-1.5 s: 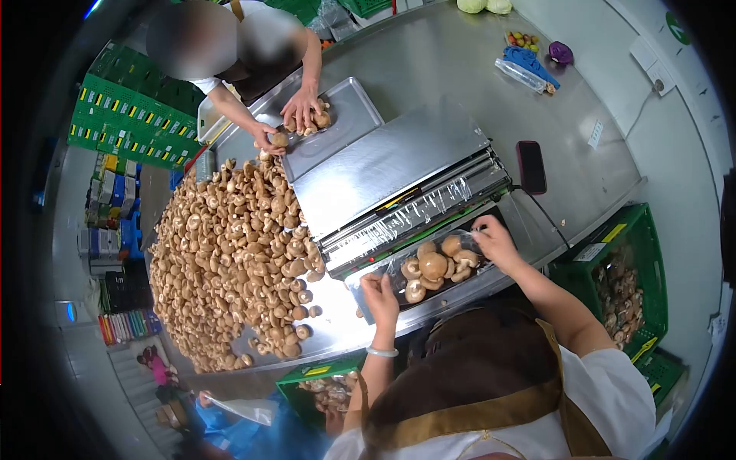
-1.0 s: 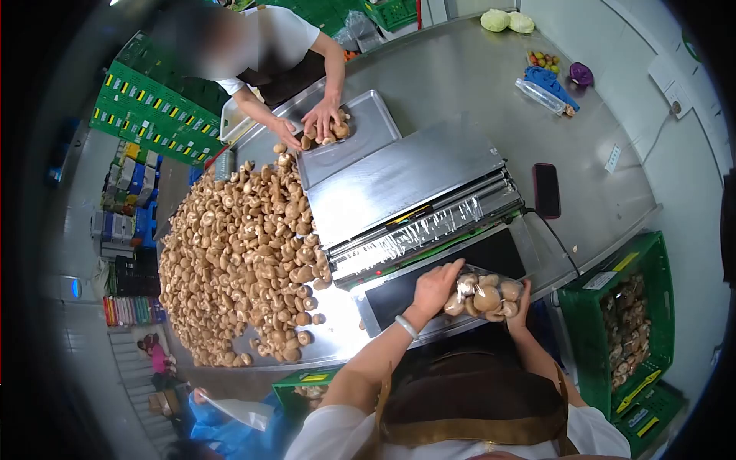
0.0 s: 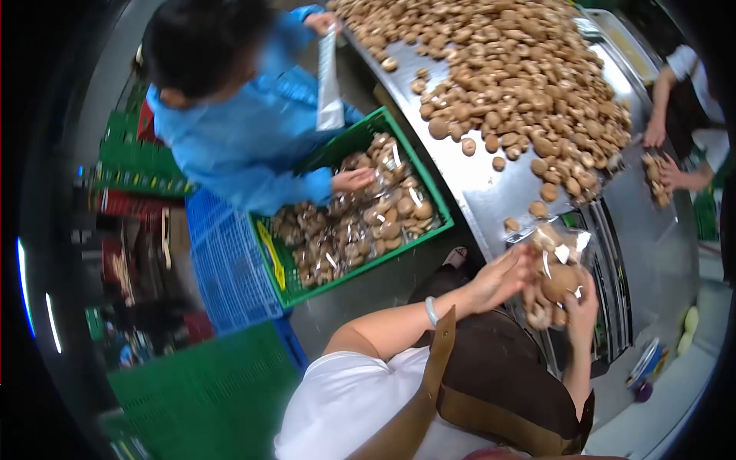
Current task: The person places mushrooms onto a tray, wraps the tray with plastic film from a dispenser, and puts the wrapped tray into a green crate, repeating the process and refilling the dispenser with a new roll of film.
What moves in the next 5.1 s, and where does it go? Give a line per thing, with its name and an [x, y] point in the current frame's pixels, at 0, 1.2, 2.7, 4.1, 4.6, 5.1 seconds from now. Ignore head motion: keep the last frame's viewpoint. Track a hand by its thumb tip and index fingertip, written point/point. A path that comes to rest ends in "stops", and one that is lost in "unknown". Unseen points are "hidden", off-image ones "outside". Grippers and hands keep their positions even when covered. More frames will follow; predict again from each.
clear tray of mushrooms: [657, 179] [657, 179] [665, 209] [642, 265] stops
left hand: [520, 252]/[540, 251] [306, 255]/[296, 247] [657, 209]/[667, 179] [641, 229]/[646, 210] [621, 242]/[615, 242] [655, 232]/[654, 228]
right hand: [560, 296]/[574, 267] [452, 277]/[455, 271] [667, 231]/[683, 224] [658, 309]/[663, 308] [634, 337]/[628, 342] [657, 272]/[657, 273]

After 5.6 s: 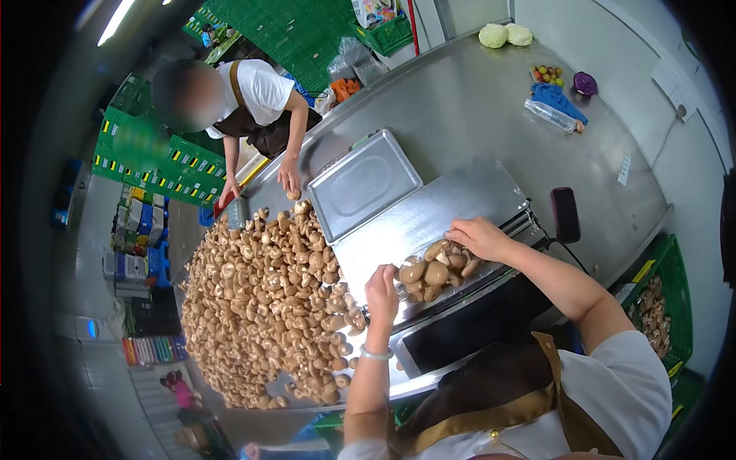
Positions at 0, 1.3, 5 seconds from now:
clear tray of mushrooms: [436, 270] [508, 333] hidden
left hand: [387, 267]/[394, 271] [474, 314]/[475, 305] [212, 383]/[194, 400]
right hand: [446, 235]/[458, 238] [553, 312]/[555, 309] [489, 236]/[483, 236]

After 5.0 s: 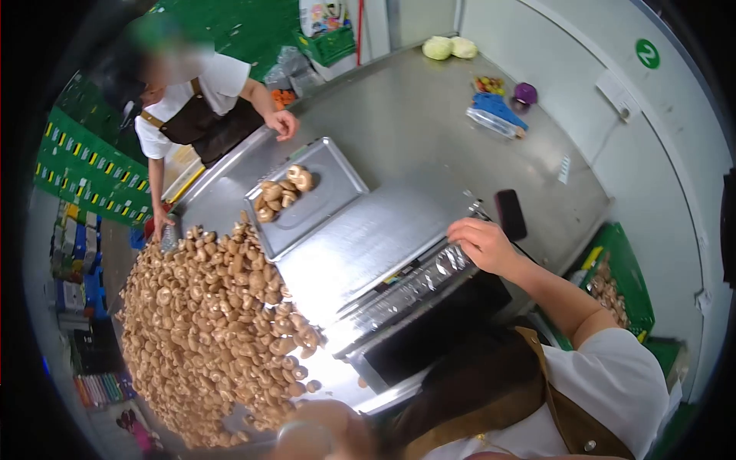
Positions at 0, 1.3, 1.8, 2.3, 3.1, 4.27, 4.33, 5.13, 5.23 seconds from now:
clear tray of mushrooms: [282, 193] [373, 238] [376, 242] [381, 245] [381, 245] [447, 330] [447, 332] [486, 321] [506, 327]
left hand: [178, 438]/outside [353, 257]/[337, 248] [368, 248]/[347, 234] [323, 291]/[316, 287] [283, 252]/[293, 253] [405, 332]/[401, 341] [407, 331]/[402, 340] [460, 315]/[464, 300] [492, 319]/[488, 299]
right hand: [453, 235]/[447, 235] [399, 230]/[396, 203] [378, 235]/[366, 221] [437, 208]/[434, 193] [437, 161]/[434, 171] [457, 296]/[465, 296] [458, 294]/[467, 294] [506, 305]/[508, 298] [504, 333]/[506, 312]

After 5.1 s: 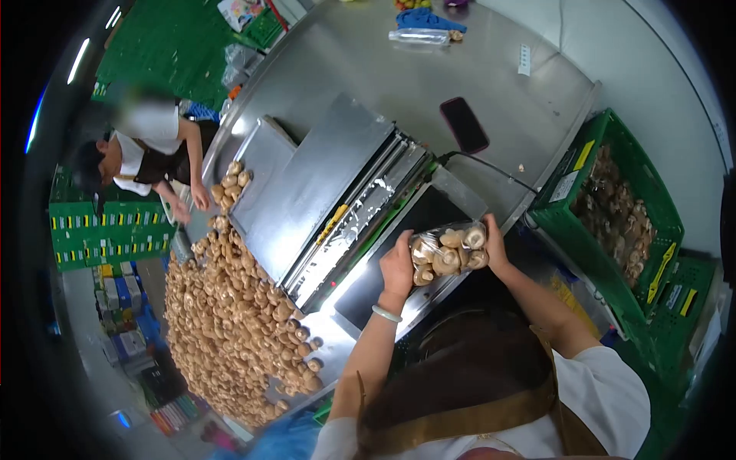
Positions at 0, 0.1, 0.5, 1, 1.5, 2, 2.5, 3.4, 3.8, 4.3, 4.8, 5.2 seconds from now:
clear tray of mushrooms: [447, 252] [464, 257] [548, 319] [638, 183] [578, 199] hidden hidden hidden hidden hidden hidden hidden
clear tray of mushrooms: [231, 186] [231, 186] [231, 186] [231, 186] [231, 186] [231, 186] [231, 186] [258, 182] [296, 200] [298, 197] [290, 206] [293, 206]
left hand: [411, 250]/[407, 233] [438, 250]/[426, 228] [507, 318]/[522, 296] [546, 224]/[548, 218] [526, 225]/[526, 222] [242, 248]/[243, 244] [207, 205]/[209, 206] [245, 204]/[237, 203] [287, 230]/[263, 218] [304, 214]/[274, 195] [263, 231]/[258, 224] [270, 235]/[264, 227]
right hand: [476, 228]/[477, 220] [469, 263]/[466, 238] [513, 292]/[502, 285] [642, 185]/[635, 176] [577, 193]/[582, 193] [527, 138]/[522, 132] [264, 170]/[257, 162] [274, 176]/[260, 151] [322, 197]/[301, 161] [318, 202]/[289, 170] [312, 160]/[300, 145] [315, 183]/[309, 164]

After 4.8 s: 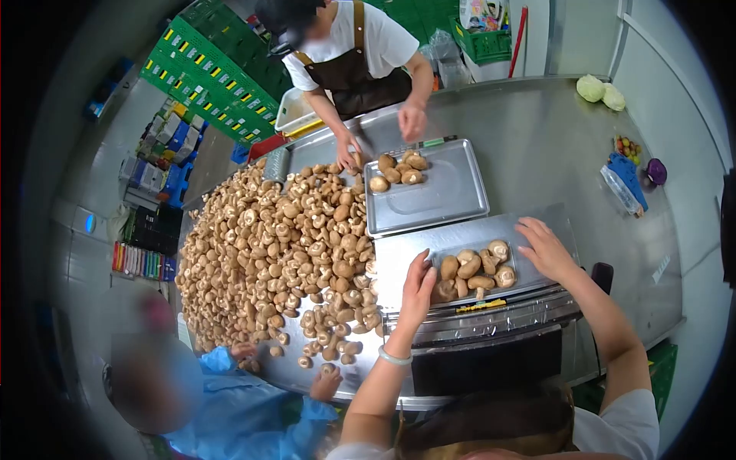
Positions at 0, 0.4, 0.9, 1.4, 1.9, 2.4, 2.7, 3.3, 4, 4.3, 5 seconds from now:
clear tray of mushrooms: [474, 271] [475, 272] [476, 273] [476, 273] [480, 314] [495, 371] [492, 377] [504, 396] outside outside [623, 386]
left hand: [432, 271]/[424, 253] [438, 281]/[427, 262] [427, 326]/[417, 330] [409, 237]/[416, 237] [445, 290]/[444, 290] [438, 346]/[440, 349] [459, 356]/[452, 361] [441, 372]/[435, 372] [563, 454]/[574, 447] outside [590, 415]/[593, 409]
right hand: [520, 250]/[519, 226] [513, 275]/[515, 251] [537, 308]/[544, 307] [530, 218]/[526, 221] [505, 283]/[504, 280] [532, 323]/[538, 329] [519, 346]/[528, 347] [564, 378]/[568, 374] outside outside/[626, 449] [628, 393]/[625, 393]

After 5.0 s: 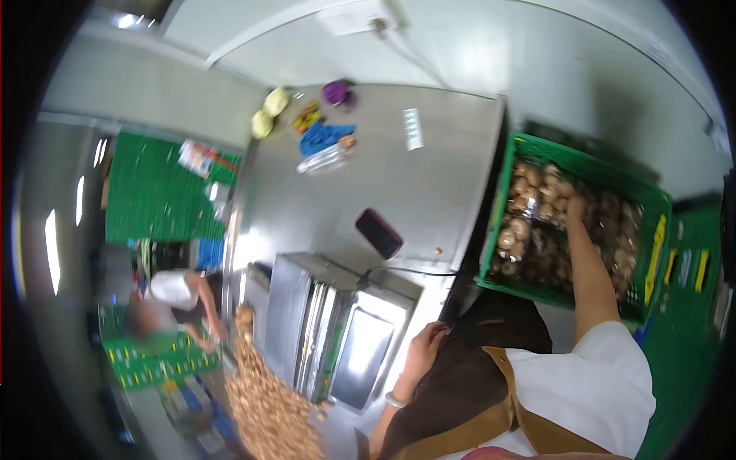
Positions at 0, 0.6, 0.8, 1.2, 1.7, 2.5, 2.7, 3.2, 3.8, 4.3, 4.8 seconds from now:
steel film dispenser lid: [285, 322] [285, 322] [289, 321] [289, 321] [275, 320] [260, 294] [263, 290] [251, 301] stops
clear plastic bottle: [322, 159] [322, 159] [322, 159] [322, 159] [322, 159] [322, 159] [325, 172] [327, 209] [290, 238] [276, 290] hidden
left hand: [442, 333]/[443, 324] [306, 393]/[308, 391] [289, 394]/[295, 390] [293, 391]/[295, 387] [280, 395]/[276, 389] [246, 357]/[233, 357] [248, 355]/[236, 355] [285, 332]/[278, 321] [305, 331]/[296, 307] [295, 338]/[280, 313] [295, 338]/[280, 313]
right hand: [571, 190]/[571, 192] [326, 261]/[321, 254] [306, 270]/[307, 264] [306, 273]/[306, 270] [299, 276]/[289, 270] [329, 160]/[315, 159] [332, 163]/[319, 158] [331, 210]/[316, 198] [285, 223]/[288, 209] [276, 276]/[281, 270] [299, 304]/[299, 301]

